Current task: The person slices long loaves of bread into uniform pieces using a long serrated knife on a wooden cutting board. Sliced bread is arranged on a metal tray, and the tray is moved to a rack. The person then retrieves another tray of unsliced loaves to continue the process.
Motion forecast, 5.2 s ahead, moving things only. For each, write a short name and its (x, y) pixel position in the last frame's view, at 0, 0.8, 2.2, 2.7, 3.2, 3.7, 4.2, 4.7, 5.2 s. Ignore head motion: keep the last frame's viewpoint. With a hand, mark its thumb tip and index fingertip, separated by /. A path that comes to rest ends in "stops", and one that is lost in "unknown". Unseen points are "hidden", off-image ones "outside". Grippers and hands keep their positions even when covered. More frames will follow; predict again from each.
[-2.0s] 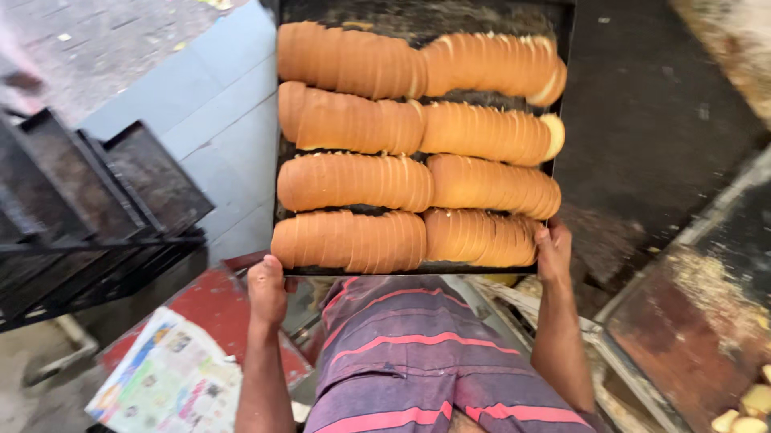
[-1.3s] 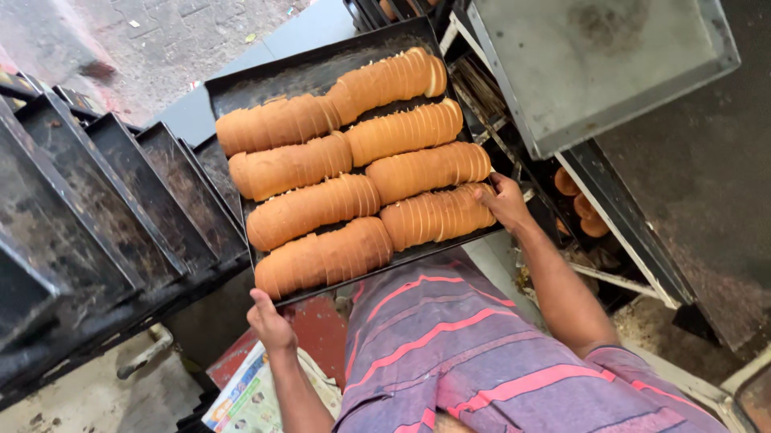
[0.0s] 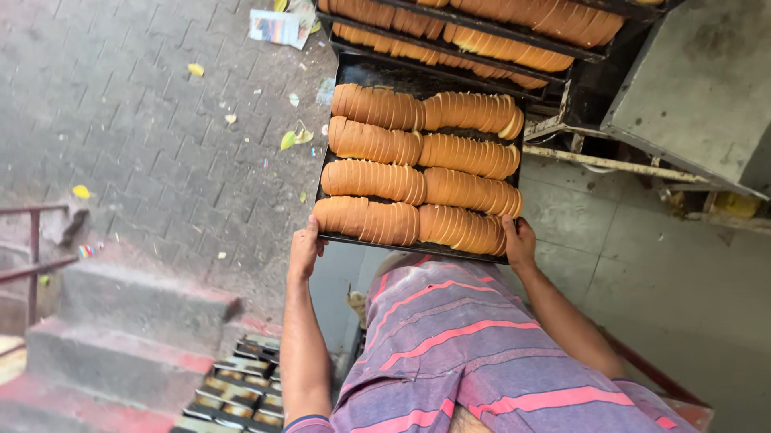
black tray of sliced loaves: (422, 162) (396, 163) (396, 163) hidden hidden hidden hidden hidden hidden
black tray of unsliced loaves: hidden hidden (424, 165) (411, 277) (447, 372) outside (747, 395) outside outside
left hand: (310, 217)/(324, 241) (311, 168)/(324, 187) (323, 170)/(308, 174) (334, 204)/(326, 219) (400, 281)/(389, 288) (551, 355)/(534, 356) (638, 290)/(626, 297) (677, 323)/(651, 323) (733, 374)/(746, 347)
right hand: (506, 214)/(503, 221) (486, 191)/(480, 193) (403, 218)/(401, 218) (380, 309)/(375, 305) (394, 391)/(392, 383) outside (644, 402)/(642, 391) (736, 400)/(722, 388) outside

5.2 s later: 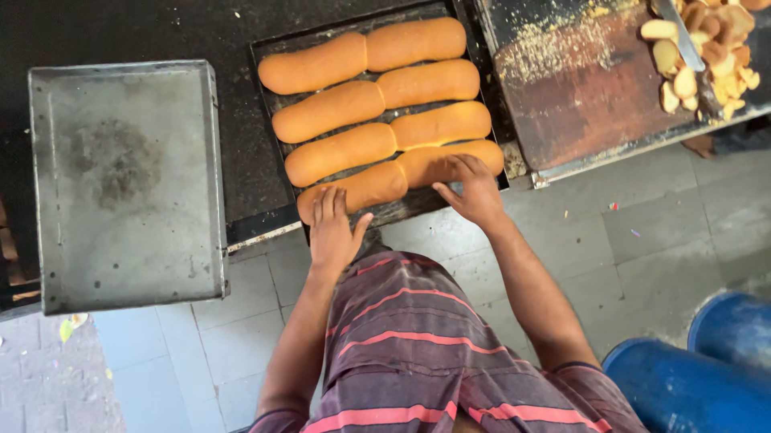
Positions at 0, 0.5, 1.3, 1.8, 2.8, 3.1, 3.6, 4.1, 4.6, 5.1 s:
long golden bread loaf: (341, 154) (341, 154) (327, 178) (328, 169) (319, 179) (357, 172) (504, 164) (569, 141) (554, 124) (571, 127)
long golden bread loaf: (441, 125) (441, 125) (433, 139) (435, 136) (429, 164) (433, 171) (543, 177) (608, 163) (585, 153) (584, 163)
long serrated knife: (687, 48) (687, 48) (687, 48) (687, 48) (687, 48) (687, 48) (687, 48) (687, 48) (687, 48) (685, 65)
left hand: (370, 216)/(341, 188) (383, 222)/(358, 183) (349, 179)/(316, 158) (360, 167)/(327, 147) (328, 202)/(322, 158) (359, 189)/(354, 145) (516, 162)/(506, 137) (573, 143)/(553, 111) (591, 167)/(585, 83) (583, 182)/(618, 107)
right hand: (436, 187)/(449, 159) (443, 211)/(451, 158) (408, 159)/(415, 125) (409, 165)/(412, 121) (427, 183)/(420, 142) (444, 178)/(440, 135) (559, 164)/(555, 147) (623, 178)/(627, 157) (622, 180)/(620, 169) (696, 129)/(721, 102)

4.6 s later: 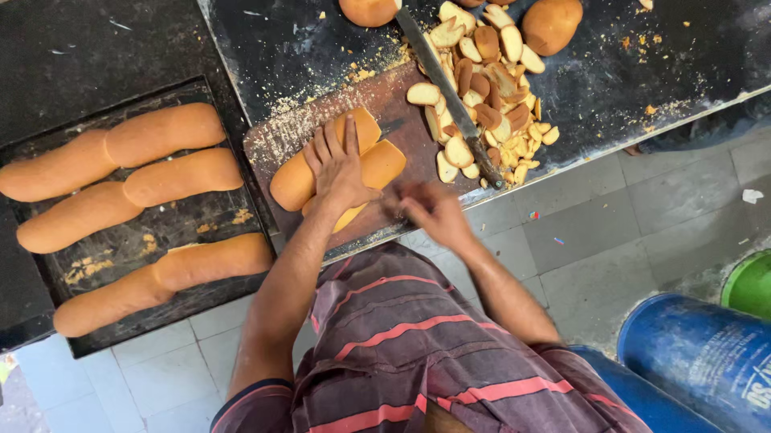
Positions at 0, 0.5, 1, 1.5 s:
long golden bread loaf: (323, 159) (344, 159) (338, 145) (329, 154)
long golden bread loaf: (359, 184) (362, 194) (353, 185) (346, 194)
long serrated knife: (449, 97) (451, 88) (457, 115) (398, 151)
left hand: (379, 195)/(345, 115) (376, 211)/(382, 136) (348, 217)/(310, 158) (340, 224)/(281, 168)
right hand: (405, 205)/(407, 194) (474, 147)/(486, 120) (449, 178)/(462, 173) (423, 219)/(425, 201)

